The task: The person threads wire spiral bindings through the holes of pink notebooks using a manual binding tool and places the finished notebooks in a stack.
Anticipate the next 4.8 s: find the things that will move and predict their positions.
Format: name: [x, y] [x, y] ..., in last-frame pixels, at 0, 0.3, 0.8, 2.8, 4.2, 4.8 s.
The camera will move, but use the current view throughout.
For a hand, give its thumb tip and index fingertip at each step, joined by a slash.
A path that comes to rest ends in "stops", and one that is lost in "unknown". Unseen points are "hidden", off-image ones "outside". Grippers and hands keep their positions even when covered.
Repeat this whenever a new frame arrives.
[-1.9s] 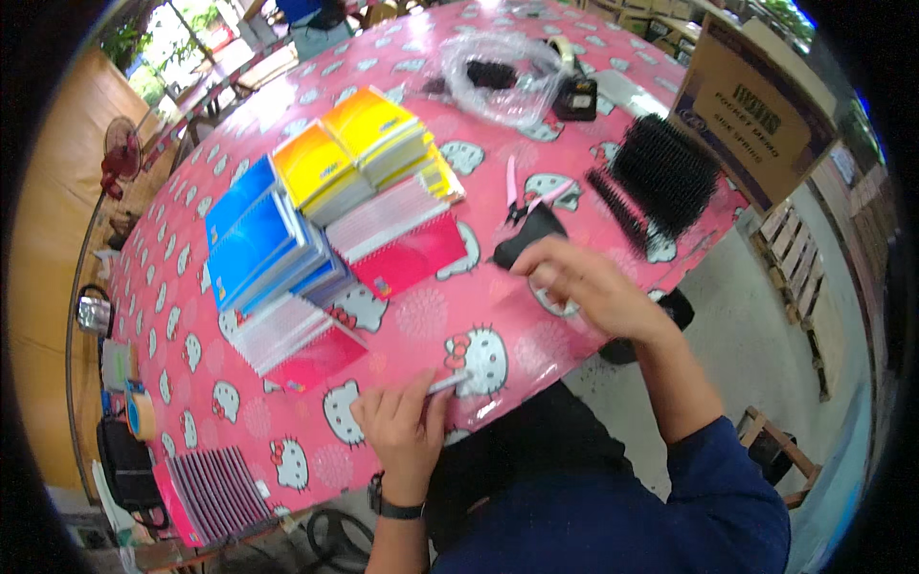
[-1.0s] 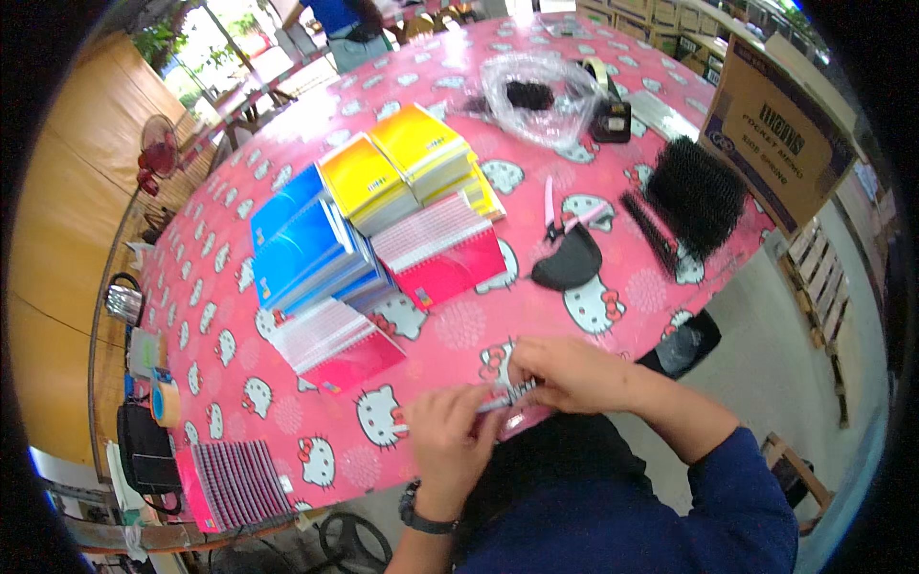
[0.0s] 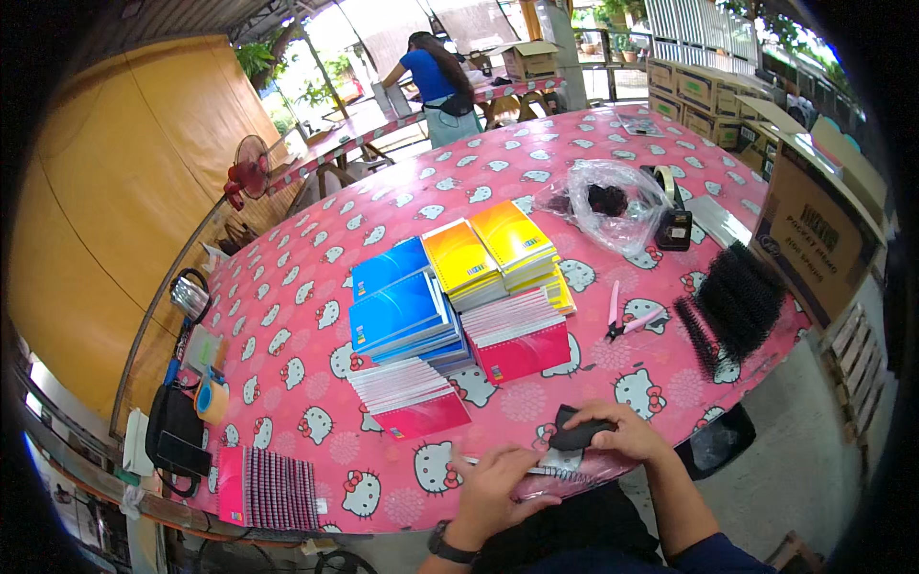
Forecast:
black rubber binding pad: [579, 430] [562, 450] [562, 446] [507, 436] [517, 414] [517, 414]
pink notebook: [520, 471] [510, 478] [521, 478] [520, 471] [421, 521] [224, 480]
black wire spiral: [577, 478] [584, 478] [592, 475] [506, 469] hidden [238, 492]
left hand: [551, 486]/[542, 464] [525, 483]/[514, 472] [530, 483]/[519, 472] [519, 472]/[487, 459] [443, 499]/[419, 483] [213, 500]/[204, 492]
right hand: [590, 449]/[573, 425] [565, 467]/[553, 449] [572, 462]/[553, 450] [522, 442]/[513, 424] [438, 499]/[428, 487] [232, 436]/[232, 425]

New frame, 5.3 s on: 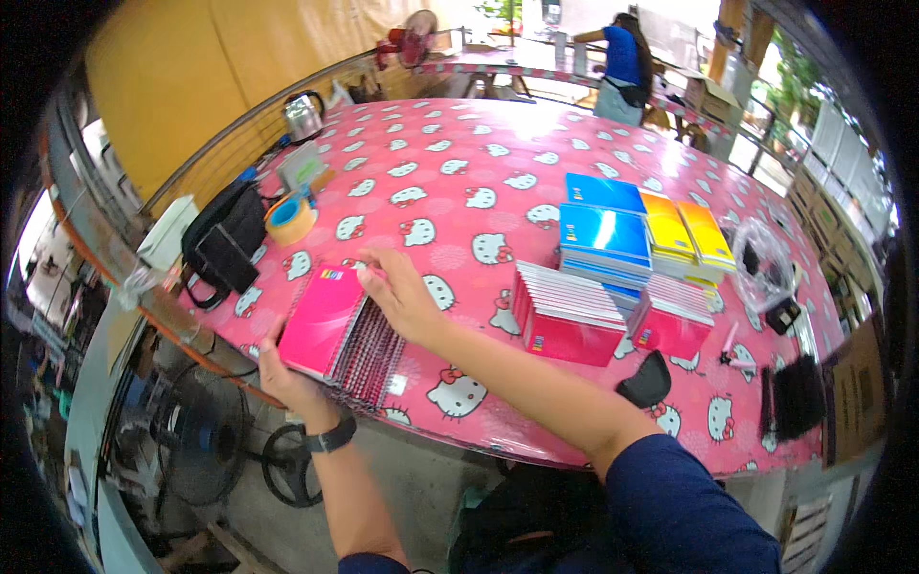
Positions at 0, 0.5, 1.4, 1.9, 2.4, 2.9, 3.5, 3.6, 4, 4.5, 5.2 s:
black rubber binding pad: [646, 382] [646, 382] [646, 382] [646, 382] [646, 382] [646, 382] [646, 382] [646, 382] [633, 385] [646, 455] [631, 429]
pink notebook: [572, 340] [570, 334] [578, 425] [598, 426] [593, 421] [593, 422] [598, 429] [598, 429] [593, 434] [580, 436] [587, 432]
black wire spiral: [349, 333] [381, 327] hidden hidden hidden hidden hidden hidden hidden hidden hidden
black wire spiral: hidden hidden hidden [770, 409] [677, 425] [658, 431] [656, 437] [648, 444] [655, 462] [648, 461] [637, 458]
left hand: [262, 342]/[276, 321] [411, 391]/[379, 377] [586, 440]/[609, 425] [601, 437]/[622, 427] [614, 436]/[623, 420] [615, 439]/[623, 423] [616, 450]/[628, 431] [616, 454]/[627, 436] [623, 466]/[626, 447] [600, 465]/[602, 445] [607, 456]/[611, 406]
right hand: [366, 277]/[367, 265] [587, 328]/[591, 315] [741, 386]/[746, 380] [778, 389]/[783, 384] [661, 437]/[659, 414] [647, 436]/[636, 423] [642, 449]/[633, 415] [641, 456]/[630, 418] [620, 412]/[641, 365] [664, 462]/[626, 441] [640, 441]/[623, 420]

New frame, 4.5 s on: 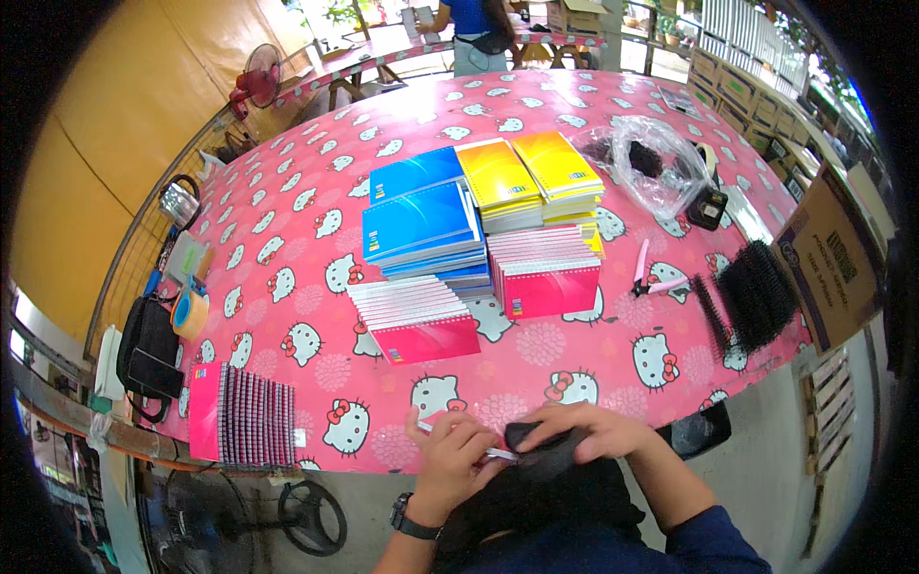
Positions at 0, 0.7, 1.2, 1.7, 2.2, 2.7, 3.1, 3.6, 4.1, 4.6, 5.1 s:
black rubber binding pad: [543, 448] [518, 422] [495, 409] [483, 410] [560, 355] [567, 350] stops
pink notebook: [467, 442] [463, 440] [479, 435] [484, 434] [485, 426] [455, 445] [426, 468] [219, 457] [208, 410] [200, 411] [200, 411]
pink notebook: [427, 340] [427, 340] [427, 340] [427, 340] [427, 340] [427, 340] [427, 340] [427, 340] [427, 340] [423, 341] [447, 405]
black wire spiral: [549, 452] [531, 455] [525, 443] [497, 437] [492, 406] [494, 430] [351, 437] [204, 421] [191, 397] [221, 413] hidden
left hand: [508, 460]/[497, 444] [511, 451]/[482, 406] [483, 438]/[451, 417] [491, 435]/[457, 412] [473, 417]/[454, 401] [471, 436]/[452, 424] [453, 450]/[438, 440] [215, 454]/[183, 441] [185, 432]/[190, 413] [195, 516]/[177, 505] [443, 412]/[428, 397]
right hand: [563, 454]/[523, 433] [529, 435]/[514, 410] [536, 426]/[506, 412] [510, 416]/[477, 406] [563, 373]/[565, 332] [470, 447]/[466, 416] [444, 465]/[451, 439] [265, 388]/[251, 328] [209, 344]/[220, 350] [428, 326]/[420, 303] [481, 396]/[482, 384]

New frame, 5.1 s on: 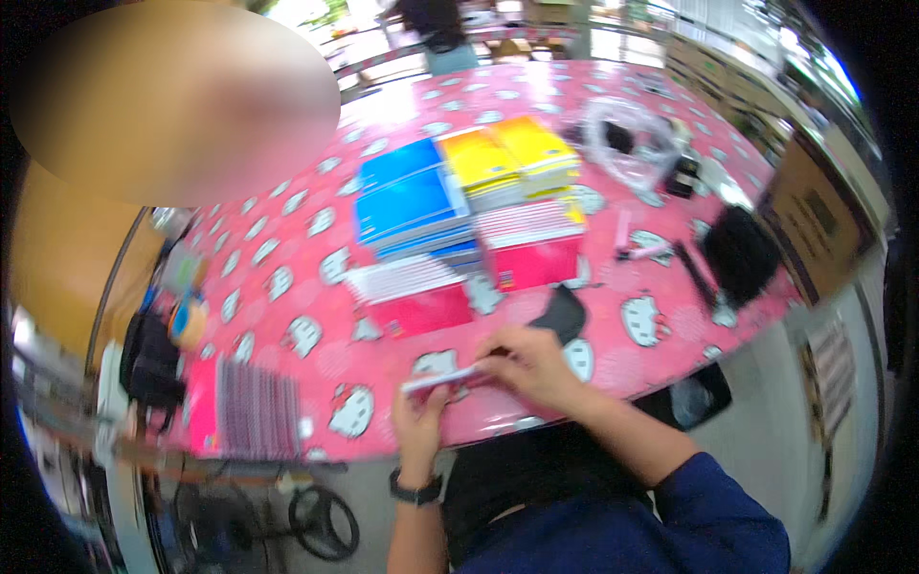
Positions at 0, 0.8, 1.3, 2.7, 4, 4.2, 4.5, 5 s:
black rubber binding pad: [563, 314] [563, 314] [563, 314] [543, 320] [532, 366] [528, 371] [538, 366] [529, 340]
pink notebook: [442, 380] [460, 393] [459, 395] [468, 409] [483, 407] [484, 412] [468, 418] [463, 419]
black wire spiral: hidden [685, 259] [546, 358] [547, 410] [546, 392] [543, 393] [553, 412] [547, 404]
left hand: [440, 389]/[425, 376] [470, 401]/[480, 383] [485, 395]/[485, 378] [518, 413]/[508, 397] [491, 404]/[479, 396] [506, 410]/[495, 394] [521, 429]/[513, 412] [517, 424]/[504, 411]
right hand: [474, 366]/[474, 355] [681, 256]/[688, 251] [547, 368]/[533, 351] [547, 339]/[552, 292] [567, 360]/[522, 368] [567, 362]/[524, 366] [561, 371]/[533, 358] [546, 418]/[532, 384]

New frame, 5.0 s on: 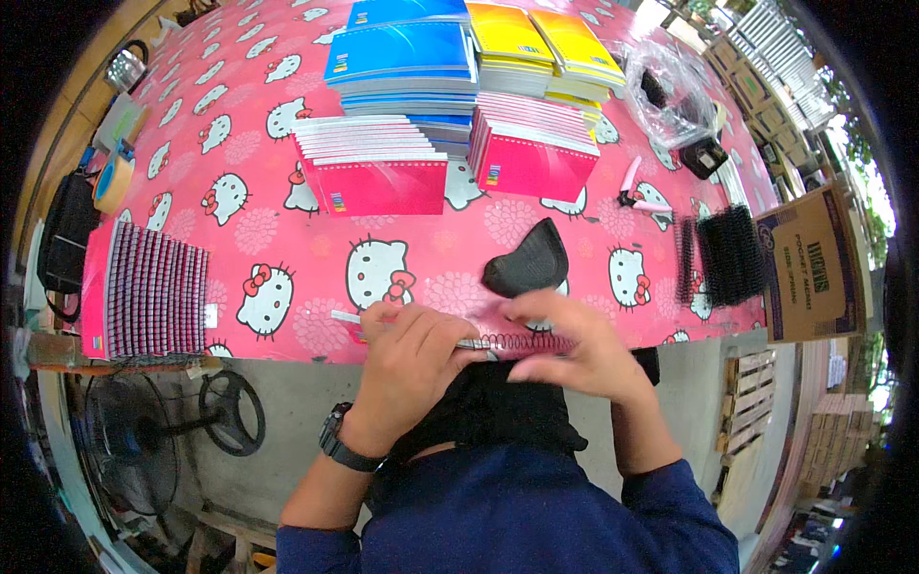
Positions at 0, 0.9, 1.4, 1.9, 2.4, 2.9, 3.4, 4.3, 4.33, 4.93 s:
black rubber binding pad: [528, 261] [528, 261] [490, 325] [477, 297] [446, 307] [420, 316] [463, 259] stops
pink notebook: [414, 333] [421, 341] [418, 352] [427, 348] [427, 341] [420, 339] [433, 313] [335, 348] [322, 349] [101, 274]
black wire spiral: [526, 343] [538, 379] [517, 385] [500, 362] [484, 353] [456, 344] [476, 300] [181, 273] [174, 273] [93, 267]
left hand: [480, 356]/[470, 337] [449, 353]/[438, 339] [454, 366]/[435, 350] [455, 349]/[394, 280] [434, 343]/[388, 313] [437, 342]/[387, 313] [449, 313]/[419, 294] [386, 319]/[347, 296] [380, 322]/[338, 293] [95, 313]/[88, 312]
right hand: [519, 360]/[513, 313] [516, 325]/[512, 274] [522, 351]/[492, 324] [495, 340]/[474, 305] [492, 337]/[447, 316] [428, 321]/[412, 295] [455, 319]/[455, 273] [377, 340]/[359, 307] [365, 342]/[346, 307] [123, 186]/[131, 178]

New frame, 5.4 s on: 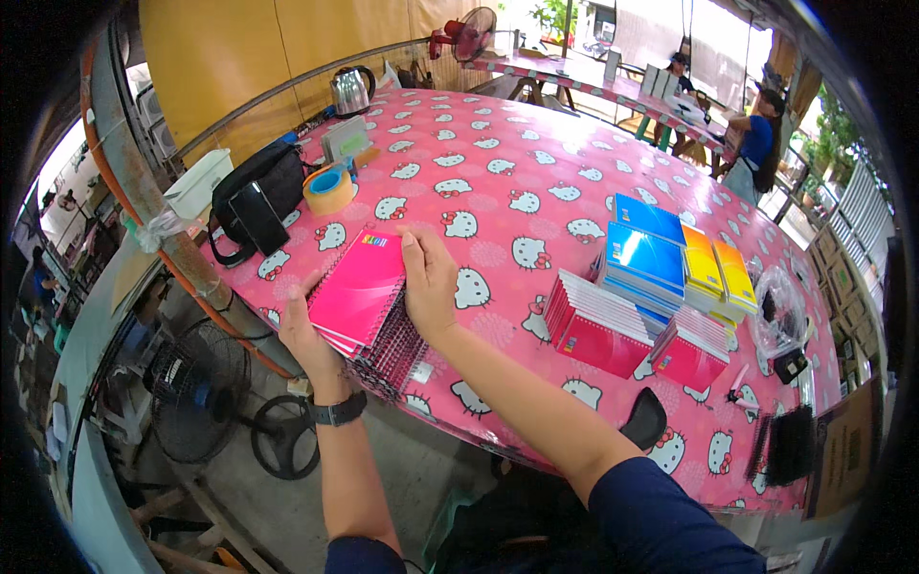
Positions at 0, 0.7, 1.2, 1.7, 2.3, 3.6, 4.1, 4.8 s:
pink notebook: [356, 287] [363, 284] [375, 284] stops
pink notebook: [689, 364] [689, 364] [689, 364] [693, 380] [636, 437] stops
black wire spiral: hidden hidden hidden hidden hidden [680, 449] [665, 452] [662, 458]
left hand: [285, 288]/[318, 276] [293, 285]/[317, 274] [534, 402]/[523, 389] [637, 400]/[633, 369] [624, 444]/[646, 422] [636, 450]/[641, 437] stops
right hand: [408, 238]/[401, 241] [406, 249]/[423, 232] [663, 412]/[675, 392] [699, 399]/[707, 387] [648, 433]/[643, 425] [666, 456]/[667, 443] [653, 461]/[655, 441] [662, 462]/[658, 437]

